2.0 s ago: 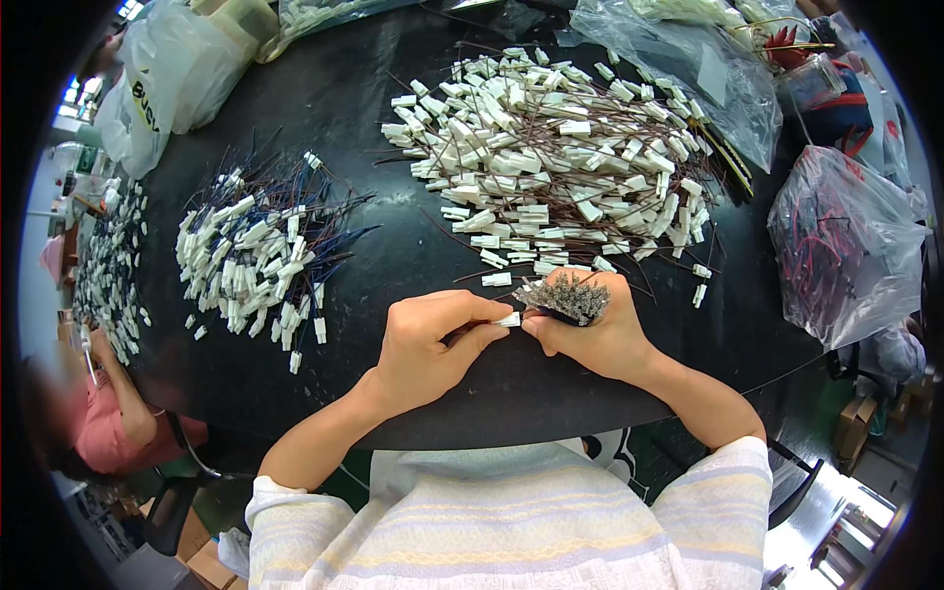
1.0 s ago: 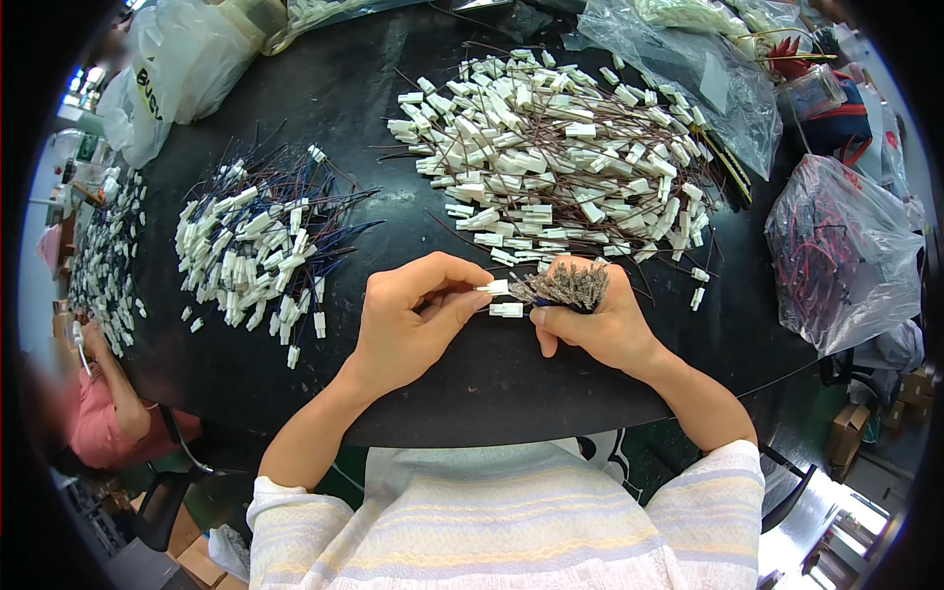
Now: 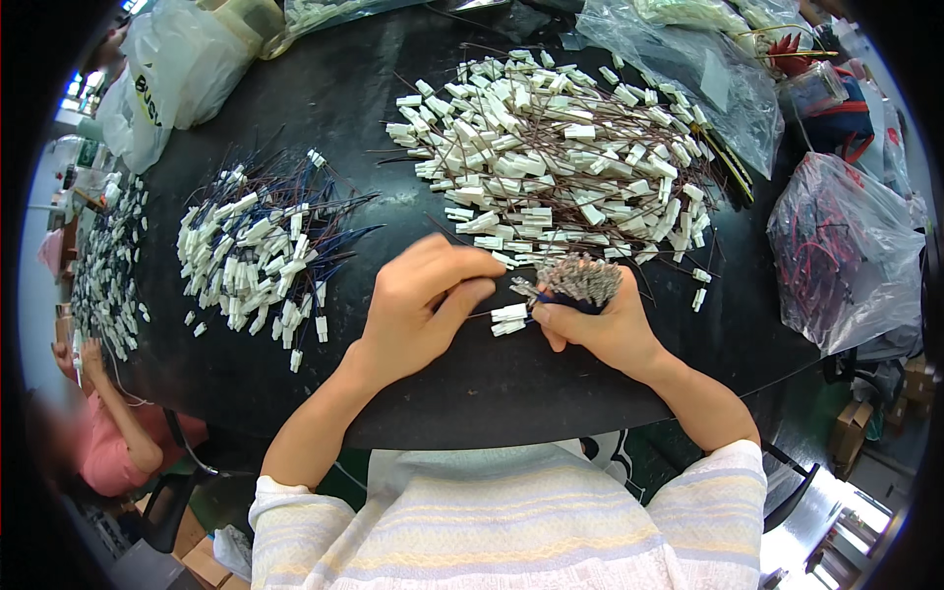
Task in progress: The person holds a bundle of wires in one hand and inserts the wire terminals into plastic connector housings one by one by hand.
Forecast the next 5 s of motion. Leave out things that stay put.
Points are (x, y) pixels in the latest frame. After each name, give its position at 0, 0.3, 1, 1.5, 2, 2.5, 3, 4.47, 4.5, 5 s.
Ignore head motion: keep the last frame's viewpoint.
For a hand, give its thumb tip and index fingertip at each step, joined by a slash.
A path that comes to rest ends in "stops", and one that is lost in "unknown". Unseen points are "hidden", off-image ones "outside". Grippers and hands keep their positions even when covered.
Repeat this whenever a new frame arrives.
bundle of blue wires with metal terminals: (575, 285) (575, 278) (565, 286) (568, 284) (618, 251) (565, 287) (563, 292) (564, 281) stops
white connector housing with brown wire: (507, 327) (507, 325) (501, 326) (503, 328) (519, 281) (505, 338) stops
white connector housing with brown wire: (509, 313) (508, 310) (500, 310) (503, 314) (524, 260) (502, 318) stops
white connector housing with brown wire: (504, 261) (505, 269) (494, 280) (510, 302) (541, 249) (510, 309) (510, 315) hidden hidden hidden
white connector housing with brown wire: hidden hidden (543, 347) (543, 347) (544, 343) (484, 293) (495, 300) (504, 296) stops
white connector housing with brown wire: hidden hidden hidden hidden hidden (489, 241) (489, 241) (488, 280) stops
left hand: (485, 286)/(496, 266) (483, 270)/(495, 255) (477, 270)/(471, 271) (495, 298)/(493, 299) (537, 351)/(538, 333) (476, 289)/(480, 279) (486, 299)/(494, 290) (480, 283)/(487, 266) stops
right hand: (536, 311)/(544, 303) (535, 309)/(543, 300) (531, 306)/(534, 311) (533, 308)/(536, 303) (567, 267)/(573, 247) (534, 312)/(536, 311) (535, 315)/(533, 312) (536, 303)/(537, 311) stops

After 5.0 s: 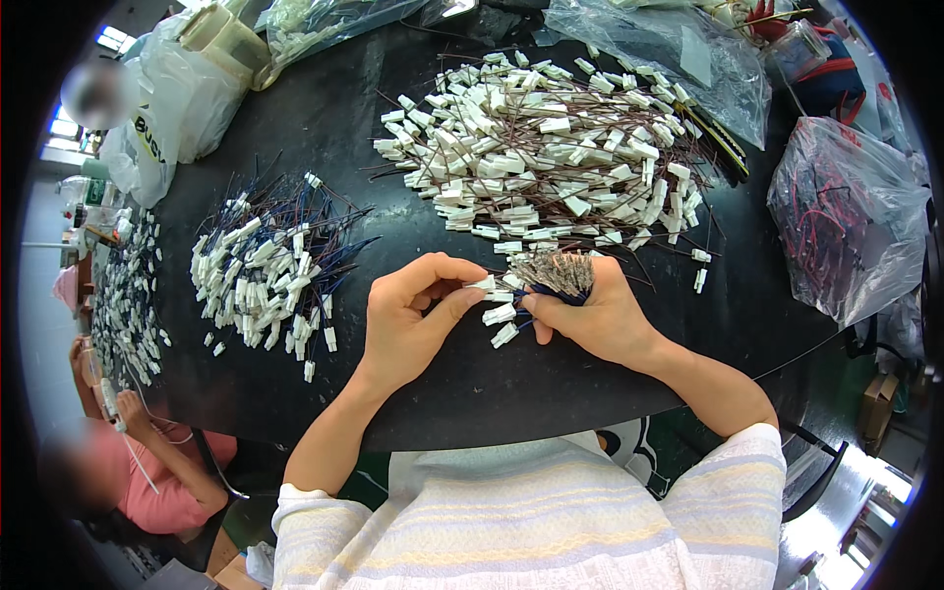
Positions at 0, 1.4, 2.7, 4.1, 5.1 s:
white connector housing with brown wire: (482, 283) (493, 308) hidden hidden hidden
white connector housing with brown wire: (459, 226) (461, 227) (488, 295) (498, 302) (500, 307)
white connector housing with brown wire: hidden hidden hidden (458, 262) (480, 296)
left hand: (476, 291)/(478, 272) (452, 243)/(453, 225) (478, 305)/(484, 291) (454, 276)/(450, 259) (467, 298)/(473, 286)

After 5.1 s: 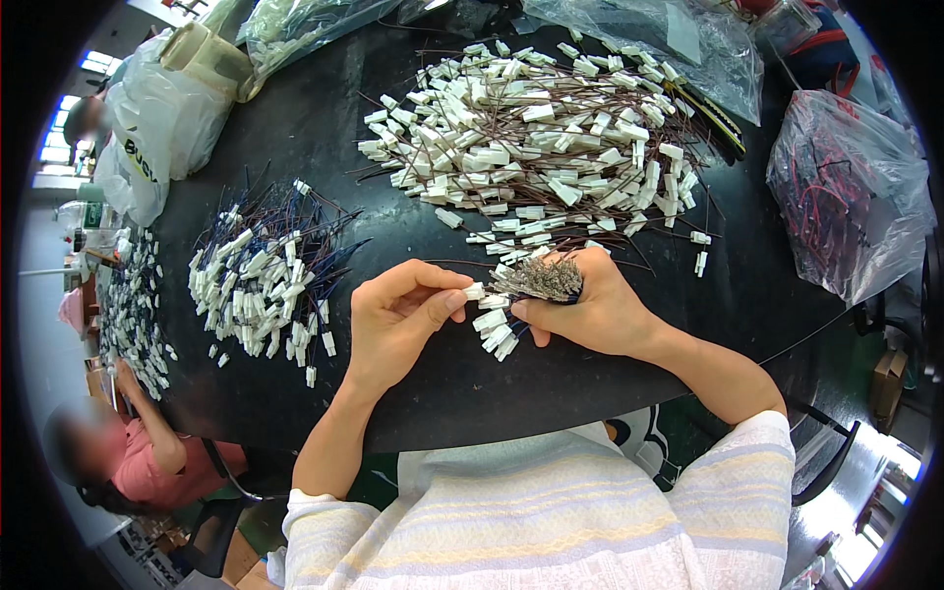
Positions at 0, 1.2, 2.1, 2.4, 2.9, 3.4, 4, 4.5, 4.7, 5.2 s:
bundle of blue wires with metal terminals: (541, 280) (546, 270) (578, 246) (579, 255) (568, 274) (561, 287) (552, 277) (554, 267) (546, 276) (546, 284)
white connector housing with brown wire: hidden hidden (512, 271) (496, 279) (466, 293) (470, 299) (477, 286) (472, 300) (481, 338) (486, 346)
white connector housing with brown wire: hidden hidden hidden hidden (449, 216) (449, 216) (449, 216) (463, 257) (469, 271) (470, 276)
white connector housing with brown wire: hidden hidden hidden hidden hidden hidden hidden (459, 286) (471, 314) (471, 314)
left hand: (461, 294)/(467, 282) (510, 308)/(492, 259) (278, 231)/(267, 199) (501, 301)/(509, 280) (454, 274)/(464, 282) (461, 280)/(470, 288) (453, 248)/(453, 236) (450, 269)/(449, 254) (457, 282)/(456, 264) (457, 284)/(462, 268)
right hand: (519, 310)/(511, 305) (517, 299)/(514, 290) (541, 255)/(523, 263) (546, 273)/(546, 266) (529, 307)/(533, 295) (527, 314)/(531, 308) (518, 306)/(517, 293) (528, 297)/(528, 296) (531, 303)/(528, 313) (533, 312)/(531, 319)

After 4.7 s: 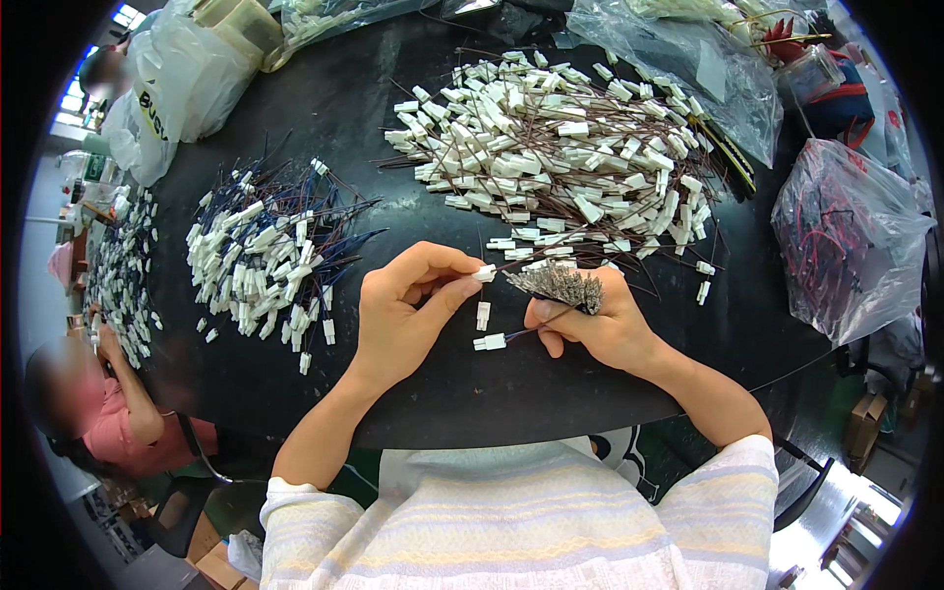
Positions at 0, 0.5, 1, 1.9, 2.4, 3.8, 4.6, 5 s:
bundle of blue wires with metal terminals: (559, 288) (557, 295) (570, 285) (581, 280) (576, 286) (563, 296) (577, 279) (576, 279)
white connector housing with brown wire: (490, 342) (493, 350) (492, 340) (496, 321) (494, 319) (497, 327) hidden hidden
white connector housing with brown wire: (484, 274) (485, 279) (488, 297) (498, 301) (503, 299) hidden hidden hidden
white connector housing with brown wire: (482, 316) (482, 316) (482, 316) (482, 316) (482, 316) (508, 313) (510, 293) hidden
white connector housing with brown wire: hidden hidden hidden (501, 244) (501, 244) (501, 244) (492, 276) (504, 293)
left hand: (470, 283)/(472, 266) (471, 286)/(478, 271) (470, 298)/(483, 286) (476, 303)/(489, 294) (469, 296)/(483, 280) (480, 319)/(489, 311) (474, 283)/(481, 269) (484, 294)/(492, 282)
right hand: (541, 313)/(537, 322) (541, 322)/(539, 328) (539, 307)/(537, 298) (540, 307)/(545, 304) (532, 313)/(540, 309) (529, 326)/(534, 314) (537, 303)/(548, 299) (540, 309)/(548, 306)

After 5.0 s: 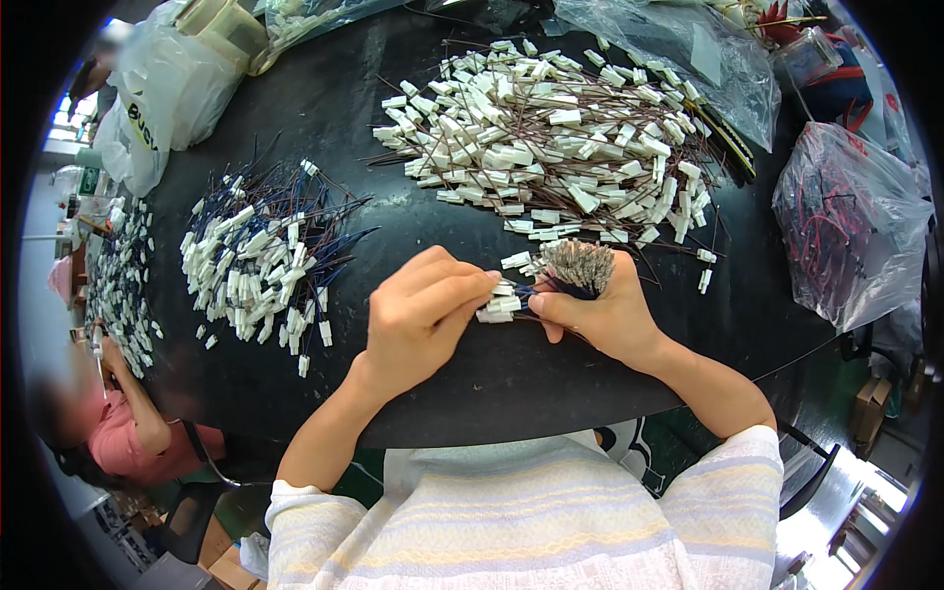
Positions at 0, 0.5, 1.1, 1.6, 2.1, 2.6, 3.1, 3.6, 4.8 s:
white connector housing with brown wire: hidden hidden (483, 266) (482, 272) (497, 282) (500, 309) (497, 309) (495, 310) hidden
white connector housing with brown wire: hidden hidden (513, 265) (513, 265) (513, 265) (513, 265) (499, 269) (494, 273) (494, 280)
left hand: (480, 289)/(488, 276) (499, 267)/(508, 246) (469, 268)/(477, 253) (466, 275)/(475, 257) (481, 290)/(487, 275) (480, 262)/(490, 231) (486, 276)/(490, 262) (477, 281)/(481, 267) (476, 277)/(482, 277)

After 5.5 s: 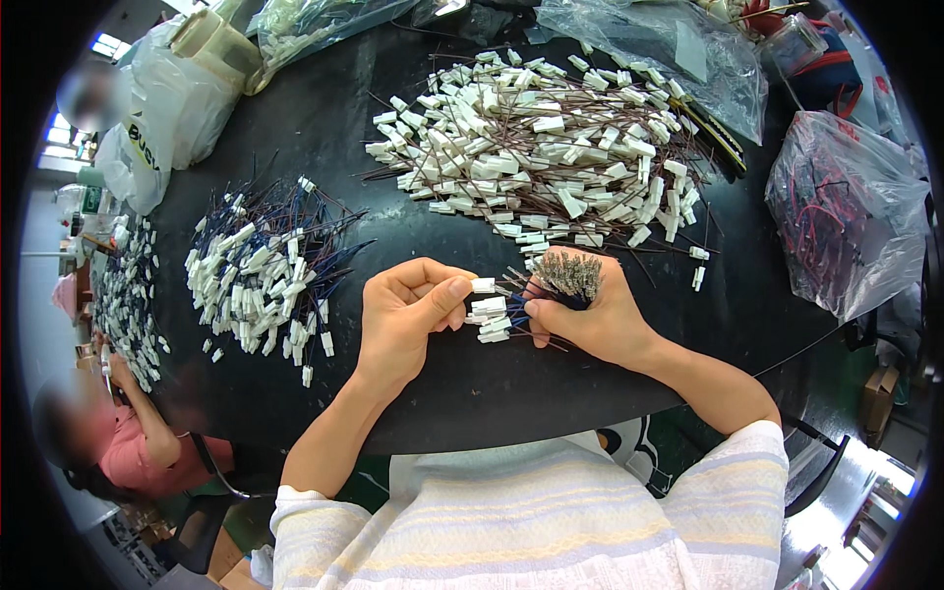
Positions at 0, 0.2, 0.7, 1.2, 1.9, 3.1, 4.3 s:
bundle of blue wires with metal terminals: (566, 280) (567, 281) (574, 286) (560, 297) (556, 299) (572, 288) (644, 209)
white connector housing with brown wire: (482, 285) (483, 286) (487, 292) (494, 304) (499, 307) (481, 298) hidden
left hand: (463, 281)/(470, 281) (466, 283)/(472, 283) (467, 284)/(474, 294) (479, 302)/(480, 301) (489, 308)/(486, 296) (470, 290)/(472, 282) (208, 254)/(183, 224)
right hand: (531, 307)/(535, 304) (530, 306)/(533, 300) (534, 311)/(539, 308) (526, 316)/(532, 312) (523, 317)/(531, 311) (523, 309)/(533, 308) (592, 222)/(581, 216)

